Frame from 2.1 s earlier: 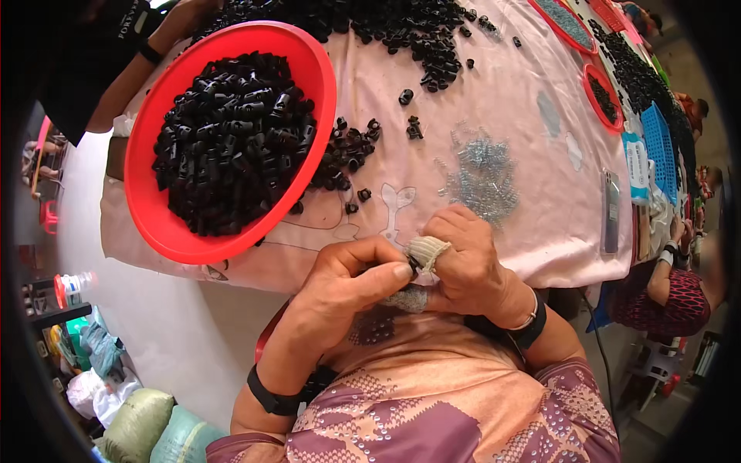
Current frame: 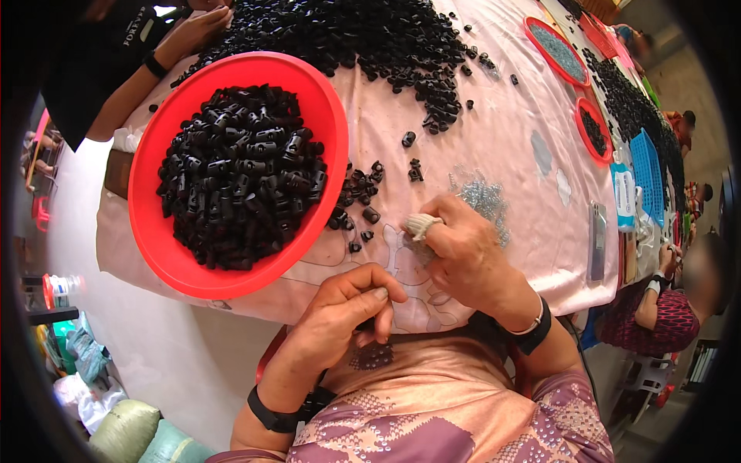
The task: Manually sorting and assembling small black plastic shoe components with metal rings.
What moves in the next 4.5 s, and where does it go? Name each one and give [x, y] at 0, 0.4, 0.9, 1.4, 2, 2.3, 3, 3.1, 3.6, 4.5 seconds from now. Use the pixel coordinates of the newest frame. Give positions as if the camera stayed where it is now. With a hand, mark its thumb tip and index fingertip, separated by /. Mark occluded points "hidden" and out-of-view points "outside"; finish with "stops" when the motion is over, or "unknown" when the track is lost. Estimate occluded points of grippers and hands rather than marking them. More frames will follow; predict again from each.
black plastic barrel piece: [370, 215] [379, 242] [390, 276] [390, 281] [403, 303] [425, 359] [405, 310] [406, 307] [401, 299] [394, 283]
small black plastic insert: hidden hidden [365, 238] [365, 238] [365, 238] [356, 241] [384, 238] stops
left hand: [385, 290]/[401, 298] [384, 288]/[398, 296] [387, 276]/[391, 274] [382, 280]/[388, 272] [402, 316]/[404, 303] [421, 368]/[429, 357] [404, 316]/[403, 310] [403, 314]/[403, 309] [398, 308]/[400, 303] [390, 289]/[394, 284]
right hand: [429, 247]/[423, 237] [403, 234]/[391, 216] [405, 292]/[406, 254] [405, 292]/[404, 272] [411, 278]/[412, 259] [394, 261]/[377, 241] [419, 246]/[420, 238] [445, 229]/[448, 219] [438, 215]/[438, 209] [412, 276]/[405, 266]

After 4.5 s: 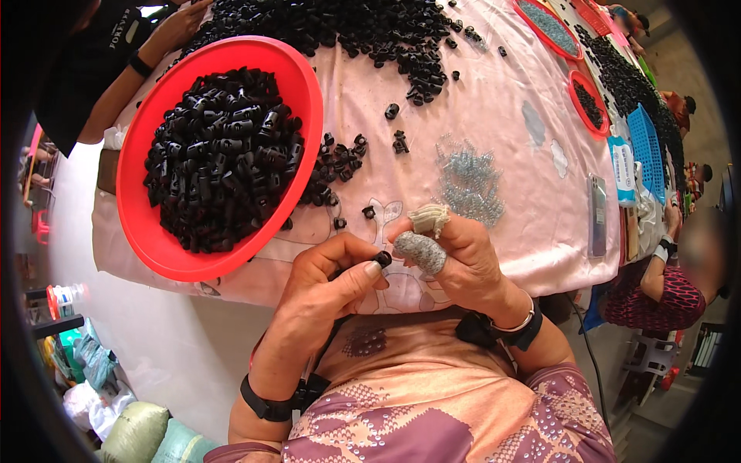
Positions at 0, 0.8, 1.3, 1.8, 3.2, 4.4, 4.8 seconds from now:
black plastic barrel piece: [382, 259] [381, 259] [378, 260] [390, 274] [390, 265] [398, 272] [395, 266]
small black plastic insert: [368, 212] [368, 212] [368, 212] [368, 212] [397, 259] hidden [400, 265]
left hand: [377, 264]/[381, 260] [383, 267]/[387, 262] [379, 266]/[382, 254] [387, 279]/[389, 272] [392, 271]/[395, 266] [391, 265]/[400, 262] [386, 268]/[395, 257]
right hand: [399, 250]/[392, 241] [388, 264]/[395, 251] [393, 261]/[392, 250] [387, 225]/[379, 207] [410, 263]/[406, 246] [408, 263]/[406, 248] [402, 282]/[404, 258]

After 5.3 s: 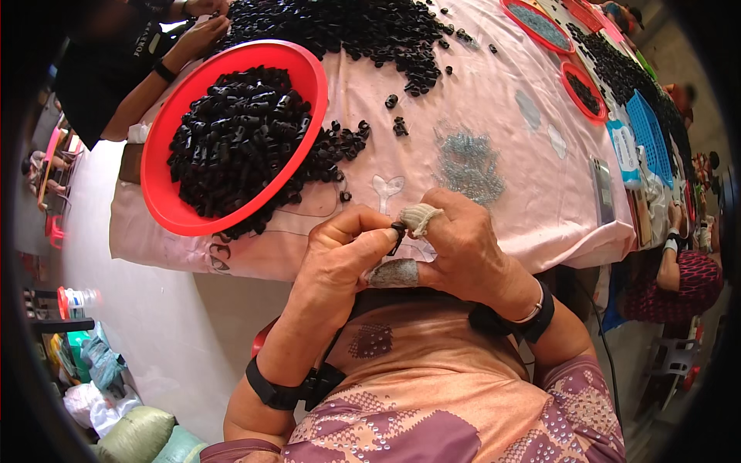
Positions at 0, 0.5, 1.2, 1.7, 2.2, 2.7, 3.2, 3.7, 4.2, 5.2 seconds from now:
black plastic barrel piece: [396, 237] [407, 242] [407, 247] [405, 247] [407, 246] [409, 245] hidden hidden hidden hidden
small bunch of black plastic bits: [399, 126] [399, 126] [399, 126] [399, 126] [399, 126] [399, 126] [399, 126] [399, 126] [405, 133] [410, 159]
left hand: [389, 233]/[392, 233] [400, 236]/[408, 246] [400, 238]/[404, 251] [398, 234]/[402, 250] [400, 229]/[407, 249] [359, 196]/[391, 241] [404, 232]/[401, 234] [410, 238]/[422, 258] [410, 236]/[421, 254] [417, 241]/[425, 256]
right hand: [389, 268]/[414, 227] [414, 254]/[431, 235] [400, 260]/[430, 243] [397, 264]/[424, 243] [392, 273]/[421, 242] [394, 267]/[418, 242] [403, 272]/[427, 244] [431, 155]/[433, 151] [422, 138]/[407, 123] [419, 166]/[413, 152]

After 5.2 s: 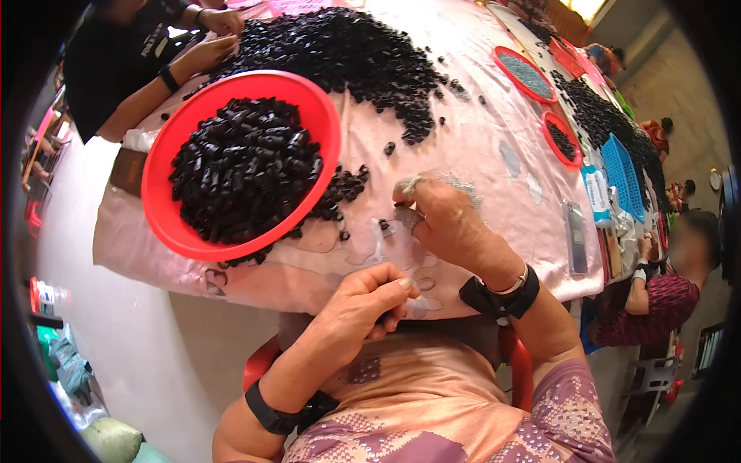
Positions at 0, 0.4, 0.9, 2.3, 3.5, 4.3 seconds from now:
small bunch of black plastic bits: [401, 205] [492, 176] hidden hidden hidden hidden
left hand: [407, 280]/[413, 293] [393, 285]/[397, 297] [385, 282]/[391, 295] [428, 304]/[430, 322] [428, 303]/[430, 321] [421, 301]/[423, 322]
right hand: [406, 210]/[403, 198] [499, 167]/[502, 168] [502, 153]/[503, 153] [362, 217]/[337, 198] [372, 192]/[349, 178] [371, 206]/[337, 189]

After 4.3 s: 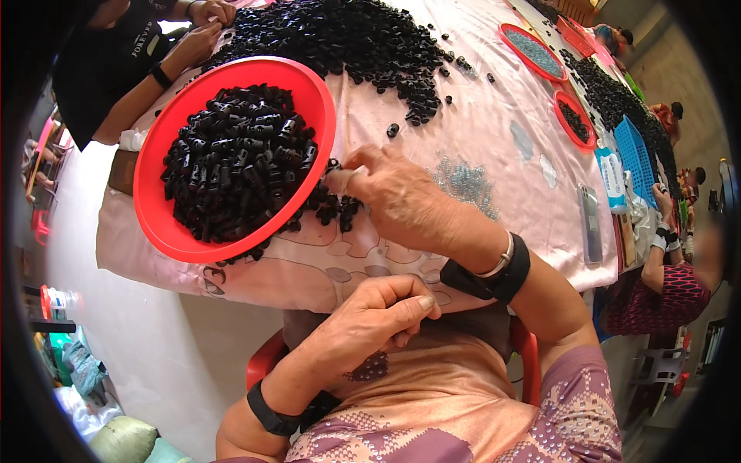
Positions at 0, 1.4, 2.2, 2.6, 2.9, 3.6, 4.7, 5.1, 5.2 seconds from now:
left hand: [430, 297]/[432, 318] [429, 296]/[431, 316] [424, 294]/[426, 312] [431, 297]/[430, 315] [432, 299]/[432, 318] [434, 302]/[430, 323] [408, 274]/[417, 291] stops
right hand: [376, 192]/[339, 175] [364, 199]/[338, 180] [356, 219]/[326, 195] [408, 244]/[376, 223] [392, 254]/[366, 230] [378, 201]/[363, 186] [384, 206]/[365, 183] [391, 195]/[362, 169] [379, 204]/[352, 183]

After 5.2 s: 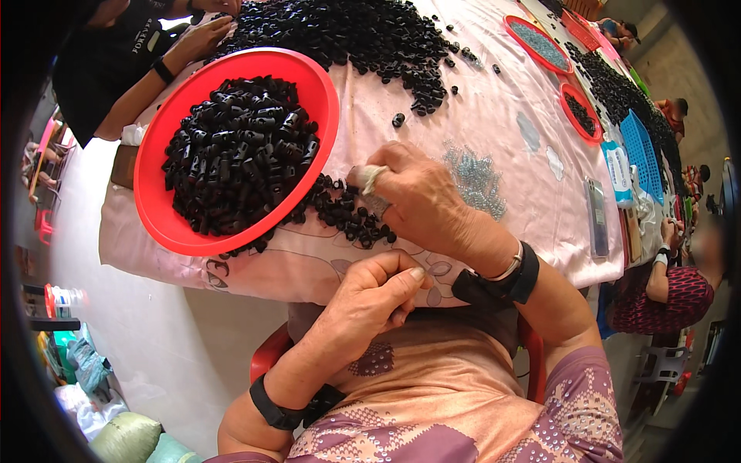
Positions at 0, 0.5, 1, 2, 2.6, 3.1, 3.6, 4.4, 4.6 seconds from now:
black plastic barrel piece: hidden hidden hidden [408, 252] [418, 266] [452, 322] [458, 333] [463, 339] [463, 337]
left hand: [420, 268]/[429, 286] [421, 270]/[428, 284] [421, 269]/[428, 283] [394, 241]/[412, 261] [407, 265]/[413, 261] [451, 323]/[449, 326] [460, 330]/[455, 335] stops
right hand: [386, 195]/[358, 174] [390, 187]/[373, 176] [375, 189]/[365, 177] [417, 259]/[420, 238] [436, 261]/[429, 246] [447, 268]/[440, 253] [417, 254]/[387, 222] [384, 187]/[371, 166] [402, 184]/[393, 165]

